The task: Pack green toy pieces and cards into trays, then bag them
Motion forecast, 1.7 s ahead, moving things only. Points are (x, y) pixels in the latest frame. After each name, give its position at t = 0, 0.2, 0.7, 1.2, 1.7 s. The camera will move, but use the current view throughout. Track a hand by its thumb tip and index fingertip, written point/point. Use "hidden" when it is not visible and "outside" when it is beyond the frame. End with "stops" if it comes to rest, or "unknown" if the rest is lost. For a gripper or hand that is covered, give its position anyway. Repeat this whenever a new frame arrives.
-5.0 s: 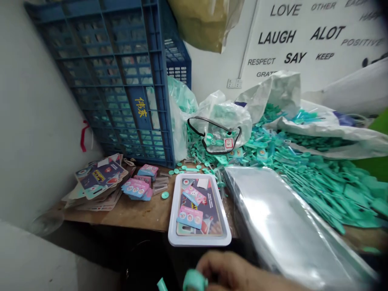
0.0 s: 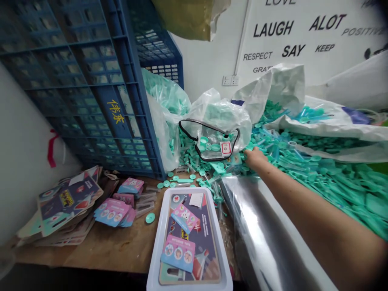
flat green square toy piece: (244, 154) (246, 152) (224, 186) (183, 212) (192, 219)
right hand: (246, 159)/(244, 155) (246, 153)/(249, 150) (226, 185)/(228, 183) (188, 218)/(186, 210) (179, 204)/(181, 195)

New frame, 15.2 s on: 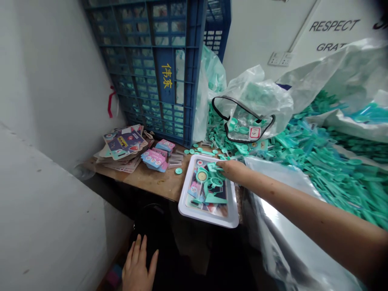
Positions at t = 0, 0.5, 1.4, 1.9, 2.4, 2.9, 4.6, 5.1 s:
green toy glasses and tools: (217, 170) (238, 165) (218, 177) stops
right hand: (223, 171)/(218, 169) (239, 172)/(240, 170) (224, 173)/(225, 160) (231, 199)/(224, 184) (228, 188)/(226, 177) (218, 179)/(217, 167) (201, 163)/(201, 161) (200, 161)/(200, 161)

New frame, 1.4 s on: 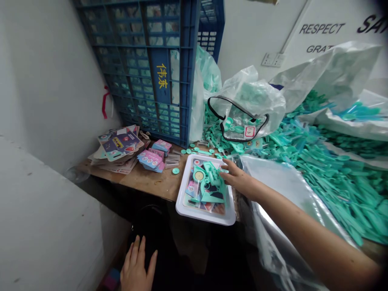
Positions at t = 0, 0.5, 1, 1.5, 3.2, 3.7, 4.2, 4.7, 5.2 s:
flat green square toy piece: (212, 171) (212, 171) (212, 171) (212, 171) hidden hidden (198, 165) stops
right hand: (220, 172)/(222, 159) (228, 197)/(221, 183) (224, 187)/(223, 175) (214, 178)/(214, 166) (198, 162)/(197, 161) (197, 160)/(197, 160) (197, 164)/(198, 163) (201, 159)/(199, 160) (217, 163)/(212, 159)

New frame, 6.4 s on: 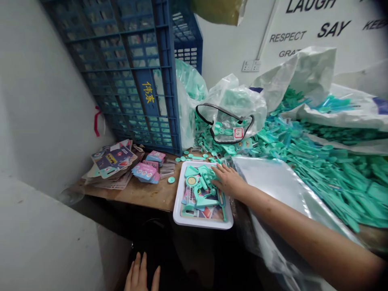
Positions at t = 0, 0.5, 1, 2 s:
right hand: (213, 181)/(213, 168) (212, 182)/(214, 173) (212, 182)/(215, 176) (264, 182)/(256, 171)

